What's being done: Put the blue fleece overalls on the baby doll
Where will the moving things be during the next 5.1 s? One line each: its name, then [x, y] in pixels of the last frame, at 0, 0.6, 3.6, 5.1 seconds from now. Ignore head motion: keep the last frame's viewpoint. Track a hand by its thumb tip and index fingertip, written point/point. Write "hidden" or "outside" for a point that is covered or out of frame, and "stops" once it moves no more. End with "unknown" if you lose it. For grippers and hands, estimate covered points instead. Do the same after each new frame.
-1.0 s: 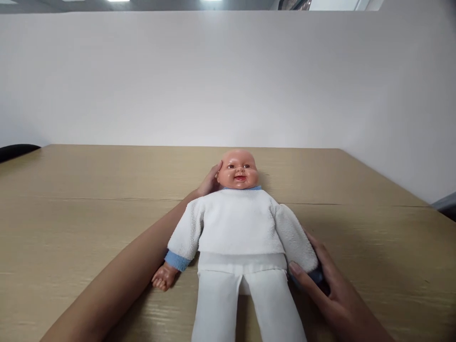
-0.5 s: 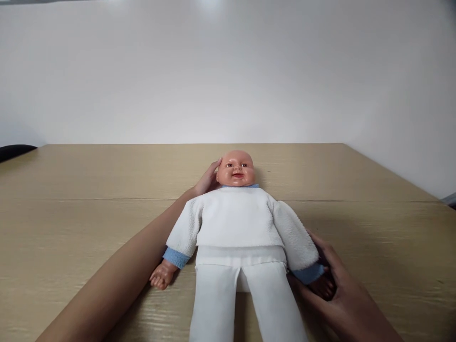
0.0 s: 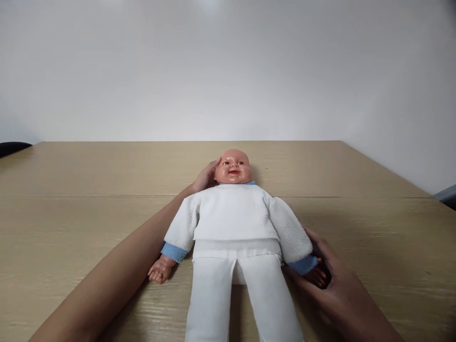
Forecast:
baby doll in white top: [236, 236] [234, 235] [236, 214] [236, 214]

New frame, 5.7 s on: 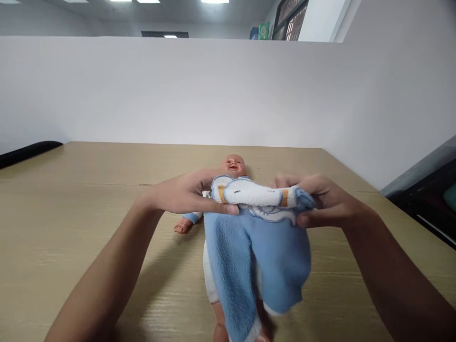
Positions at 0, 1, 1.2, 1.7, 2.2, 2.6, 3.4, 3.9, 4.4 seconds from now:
blue fleece overalls: [256, 242] [249, 250] [257, 255] [262, 255] [267, 301] [259, 318] [242, 268] [240, 289] [231, 303]
left hand: [237, 215]/[231, 205] [237, 212]/[246, 205] [216, 246]/[218, 222] [223, 239]/[222, 225] [225, 306]/[222, 307] outside/[239, 307] [225, 253]/[227, 244] [215, 285]/[216, 255] [210, 297]/[211, 288]
right hand: [297, 232]/[295, 223] [274, 277]/[238, 238] [276, 266]/[243, 236] [296, 295]/[261, 269] outside/[234, 276] outside/[237, 286] [245, 257]/[247, 256] [246, 276]/[254, 280] [238, 296]/[226, 273]

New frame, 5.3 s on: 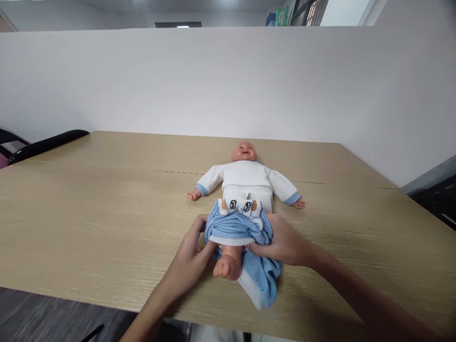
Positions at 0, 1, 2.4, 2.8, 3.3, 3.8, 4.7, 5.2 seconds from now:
blue fleece overalls: [246, 239] [257, 255] [266, 253] [266, 255] [267, 253] [269, 245] [265, 240] [271, 243]
left hand: [220, 231]/[221, 228] [269, 240]/[259, 224] [263, 242]/[268, 238] [266, 248]/[271, 251] [248, 259]/[259, 253] [245, 259]/[263, 249] [248, 243]/[264, 232] [268, 243]/[269, 236]
right hand: [248, 249]/[244, 234] [276, 236]/[270, 227] [292, 262]/[280, 260] [293, 261]/[271, 249] [293, 250]/[271, 238] [297, 244]/[283, 247] [281, 233]/[269, 222] [281, 239]/[272, 222]

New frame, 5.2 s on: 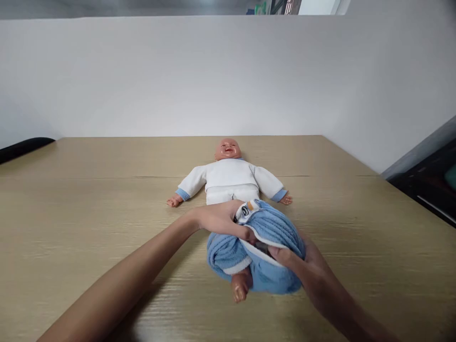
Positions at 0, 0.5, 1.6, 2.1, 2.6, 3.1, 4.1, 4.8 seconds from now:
blue fleece overalls: [256, 247] [256, 273] [254, 252] [251, 245] [239, 247] [239, 233] [241, 237] [237, 232]
left hand: [253, 248]/[255, 239] [254, 273]/[255, 243] [246, 266]/[257, 230] [241, 254]/[246, 234] [216, 261]/[217, 230] [213, 217]/[212, 217] [211, 223]/[219, 219] [209, 208]/[208, 206]
right hand: [266, 243]/[258, 223] [272, 283]/[271, 261] [275, 252]/[276, 232] [270, 249]/[267, 235] [271, 222]/[267, 224] [262, 199]/[256, 200] [260, 205]/[253, 198] [262, 203]/[259, 208]

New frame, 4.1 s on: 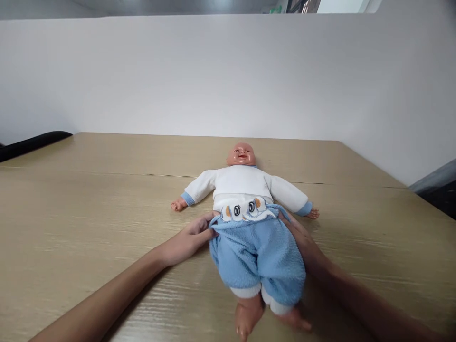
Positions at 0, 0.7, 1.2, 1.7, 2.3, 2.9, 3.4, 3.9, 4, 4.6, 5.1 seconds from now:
baby doll in white top: [243, 196] [243, 197] [243, 198] [243, 200] [243, 201] [245, 202] [243, 206] [245, 205] [245, 205] [243, 204] [241, 202]
blue fleece overalls: [255, 247] [251, 242] [248, 233] [248, 239] [243, 236] [247, 241] [244, 244] [249, 239] [249, 240] [245, 244] [246, 231]
left hand: [224, 230]/[231, 225] [222, 213]/[220, 210] [221, 196]/[218, 203] [217, 201]/[215, 208] [224, 192]/[219, 199] [213, 196]/[218, 203] [214, 198]/[214, 203] [211, 194]/[212, 202] [211, 194]/[213, 201] [210, 212]/[213, 208] [213, 198]/[210, 201]
right hand: [277, 213]/[267, 204] [280, 212]/[276, 217] [274, 197]/[271, 202] [275, 204]/[267, 212] [268, 199]/[269, 202] [273, 191]/[262, 193] [269, 205]/[261, 207] [280, 193]/[267, 193] [279, 194]/[266, 194] [277, 232]/[265, 211] [278, 201]/[264, 192]

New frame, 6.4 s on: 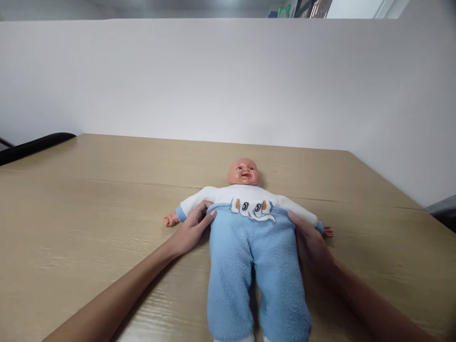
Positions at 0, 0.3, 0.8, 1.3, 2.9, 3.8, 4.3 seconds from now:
blue fleece overalls: [254, 258] [251, 252] [251, 248] [250, 245] stops
left hand: [217, 208]/[215, 215] [217, 202]/[219, 209] [214, 196]/[215, 200] [214, 200]/[215, 200] [206, 188]/[206, 194] [232, 181]/[229, 184] [228, 180]/[225, 181]
right hand: [286, 212]/[279, 211] [283, 206]/[273, 205] [275, 201]/[274, 209] [224, 182]/[222, 182] [223, 191]/[232, 195] [231, 186]/[240, 191] [234, 184]/[243, 187]

